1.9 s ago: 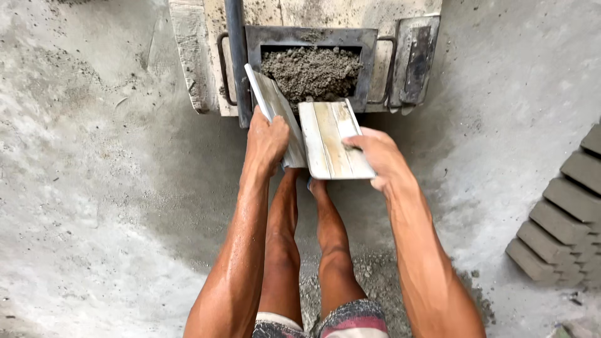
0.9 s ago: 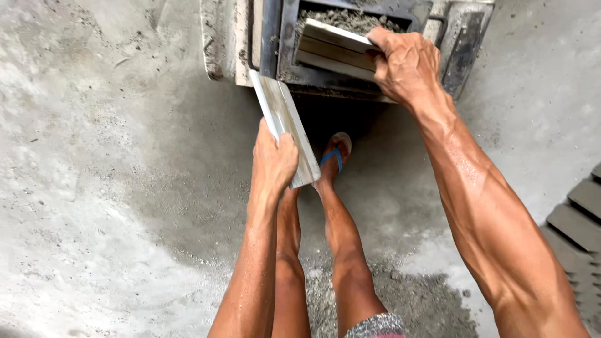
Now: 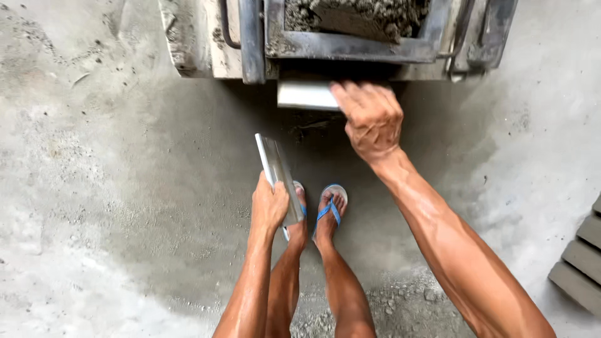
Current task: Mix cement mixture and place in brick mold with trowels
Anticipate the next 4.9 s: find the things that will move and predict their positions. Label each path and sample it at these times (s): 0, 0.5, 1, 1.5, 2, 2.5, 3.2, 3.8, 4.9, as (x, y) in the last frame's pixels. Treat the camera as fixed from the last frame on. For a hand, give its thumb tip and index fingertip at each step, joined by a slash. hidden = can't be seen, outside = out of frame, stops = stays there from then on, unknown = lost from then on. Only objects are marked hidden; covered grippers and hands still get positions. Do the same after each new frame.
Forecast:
flat metal scraper plate: (280, 178) (233, 137) (294, 142) (255, 146) (292, 148) (389, 232) hidden hidden hidden
flat metal scraper plate with brown stain: (315, 94) (333, 111) (313, 141) (309, 158) (321, 144) (417, 221) outside hidden hidden
small clump of gray cement mixture: (310, 129) (310, 129) (310, 129) (310, 129) (305, 146) (401, 236) hidden hidden hidden
left hand: (278, 184)/(278, 175) (242, 157)/(232, 144) (297, 166)/(289, 150) (251, 158)/(251, 140) (288, 157)/(292, 160) (386, 256)/(391, 257) unknown
right hand: (354, 100)/(333, 89) (347, 127)/(341, 113) (316, 168)/(318, 147) (324, 164)/(328, 161) (325, 151)/(326, 148) (416, 237)/(414, 231) outside unknown

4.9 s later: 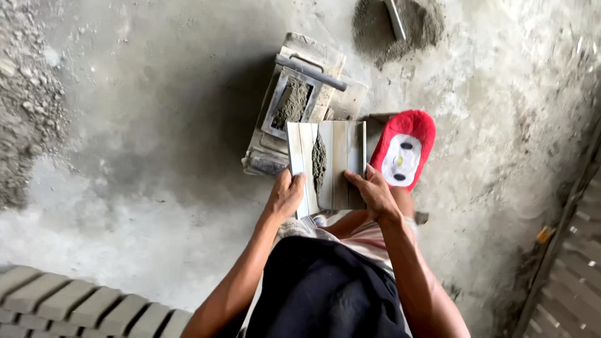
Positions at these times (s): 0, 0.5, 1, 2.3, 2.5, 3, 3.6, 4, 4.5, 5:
flat metal scraper plate: (302, 165) (313, 134) (298, 103) (298, 142) (308, 147) (315, 148) (289, 104) (267, 130) (271, 138) (281, 142)
flat metal scraper plate with brown stain: (342, 164) (338, 111) (298, 84) (314, 98) (321, 103) (334, 99) (300, 110) (284, 80) (295, 88) (300, 113)
small clump of gray cement mixture: (318, 164) (322, 124) (304, 98) hidden hidden hidden hidden hidden hidden hidden
left hand: (298, 174)/(301, 183) (315, 143)/(322, 148) (312, 98)/(312, 102) (307, 142)/(294, 145) (316, 149)/(303, 151) (321, 154)/(309, 153) (288, 117)/(284, 108) (283, 137)/(275, 138) (286, 144)/(274, 145) (292, 146)/(278, 148)
right hand: (351, 173)/(353, 173) (339, 116)/(345, 115) (310, 81)/(314, 77) (324, 95)/(325, 94) (333, 99)/(333, 96) (340, 102)/(339, 98) (303, 96)/(303, 97) (300, 69)/(295, 73) (305, 82)/(296, 70) (308, 108)/(297, 106)

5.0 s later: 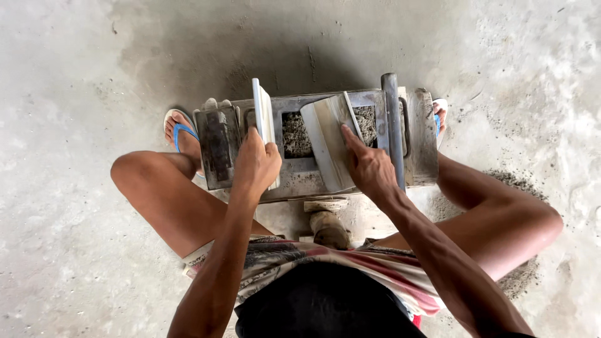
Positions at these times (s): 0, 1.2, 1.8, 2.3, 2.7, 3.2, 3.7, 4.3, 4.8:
flat metal scraper plate: (265, 127) (281, 129) (294, 138) (287, 101) (260, 63) (274, 96) (280, 93) (276, 99) (274, 99)
flat metal scraper plate with brown stain: (332, 141) (374, 115) (362, 57) (341, 54) (315, 83) (352, 34) (368, 42) (337, 74) (370, 48)
left hand: (266, 149)/(253, 129) (269, 133)/(264, 118) (289, 150)/(279, 144) (284, 117)/(269, 105) (258, 86)/(248, 73) (262, 105)/(270, 107) (266, 108)/(264, 95) (260, 116)/(256, 98) (259, 109)/(252, 84)
right hand: (346, 150)/(340, 131) (371, 126)/(389, 144) (354, 83)/(357, 86) (330, 90)/(338, 108) (323, 116)/(329, 124) (340, 79)/(350, 84) (353, 86)/(363, 86) (331, 110)/(342, 119) (359, 91)/(367, 94)

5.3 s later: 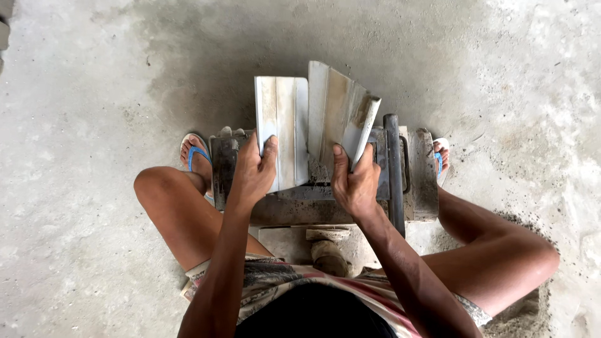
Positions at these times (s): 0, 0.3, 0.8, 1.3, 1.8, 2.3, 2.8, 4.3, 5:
flat metal scraper plate: (283, 131) (278, 131) (268, 125) (282, 131) (246, 77) (303, 55) (342, 128) (287, 99) (286, 173)
flat metal scraper plate with brown stain: (341, 120) (328, 132) (353, 124) (355, 88) (345, 126) (337, 142) (372, 107) (356, 180) (318, 202)
left hand: (269, 138)/(266, 117) (265, 135)/(271, 123) (258, 132)/(260, 122) (270, 134)/(279, 135) (241, 98)/(238, 83) (289, 84)/(294, 80) (323, 157)/(327, 149) (272, 135)/(267, 126) (325, 218)/(329, 223)
right hand: (336, 149)/(345, 153) (326, 164)/(342, 164) (346, 153)/(350, 156) (349, 127)/(354, 131) (340, 150)/(345, 153) (337, 161)/(345, 162) (359, 137)/(367, 141) (382, 196)/(372, 232) (336, 217)/(326, 205)

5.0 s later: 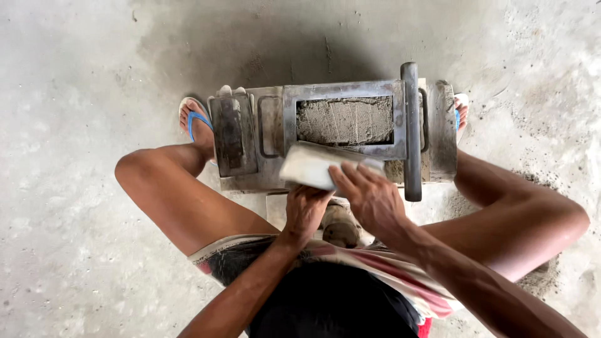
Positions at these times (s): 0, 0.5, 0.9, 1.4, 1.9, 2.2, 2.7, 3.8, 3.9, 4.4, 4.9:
flat metal scraper plate: (291, 137) (292, 185) (310, 186) (333, 187) (337, 146) (386, 160) (385, 142) (297, 56) (307, 35) (356, 83) (316, 122)
flat metal scraper plate with brown stain: (327, 167) (321, 164) (329, 173) (340, 155) (350, 177) (364, 184) (357, 174) (381, 133) (378, 136) (385, 130) (423, 87)
left hand: (335, 184)/(339, 190) (338, 188)/(340, 190) (324, 183)/(331, 193) (331, 190)/(338, 185) (303, 156)/(313, 154) (358, 167)/(356, 180) (360, 156)/(355, 157) (284, 82)/(294, 90) (295, 74)/(304, 79) (333, 110)/(336, 109) (302, 147)/(305, 145)
right hand: (347, 183)/(335, 170) (338, 180)/(328, 162) (350, 194)/(338, 178) (381, 154)/(365, 140) (377, 188)/(362, 177) (377, 184)/(365, 178) (374, 176)/(364, 171) (389, 151)/(384, 157) (387, 154)/(383, 157) (395, 150)/(391, 148) (421, 101)/(415, 109)

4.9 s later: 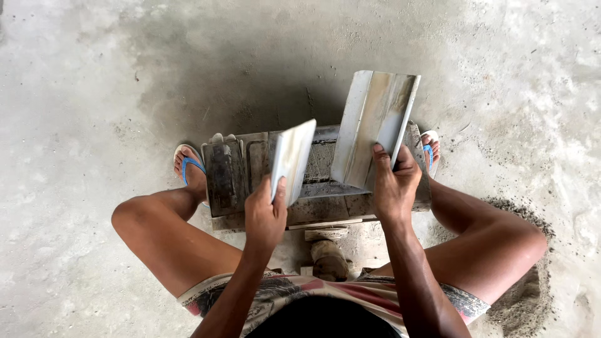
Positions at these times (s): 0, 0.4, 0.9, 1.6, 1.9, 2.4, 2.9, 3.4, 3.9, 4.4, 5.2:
flat metal scraper plate: (293, 161) (286, 125) (276, 157) (280, 146) (274, 130) (297, 147) (262, 151) (70, 337) outside (450, 294) hidden
flat metal scraper plate with brown stain: (376, 130) (348, 143) (349, 151) (388, 130) (380, 117) (324, 155) (276, 155) outside outside (488, 325) outside
left hand: (282, 184)/(286, 182) (275, 152)/(281, 157) (270, 165)/(262, 156) (274, 156)/(276, 163) (266, 139)/(269, 141) (302, 154)/(305, 152) (261, 162)/(259, 151) outside/(94, 333) outside (444, 310)/(435, 308) outside
right hand: (376, 141)/(372, 147) (355, 161)/(354, 179) (356, 166)/(356, 181) (383, 161)/(394, 141) (375, 143)/(382, 127) (340, 164)/(341, 170) (301, 160)/(297, 152) (100, 324)/(101, 309) outside outside/(484, 336) outside

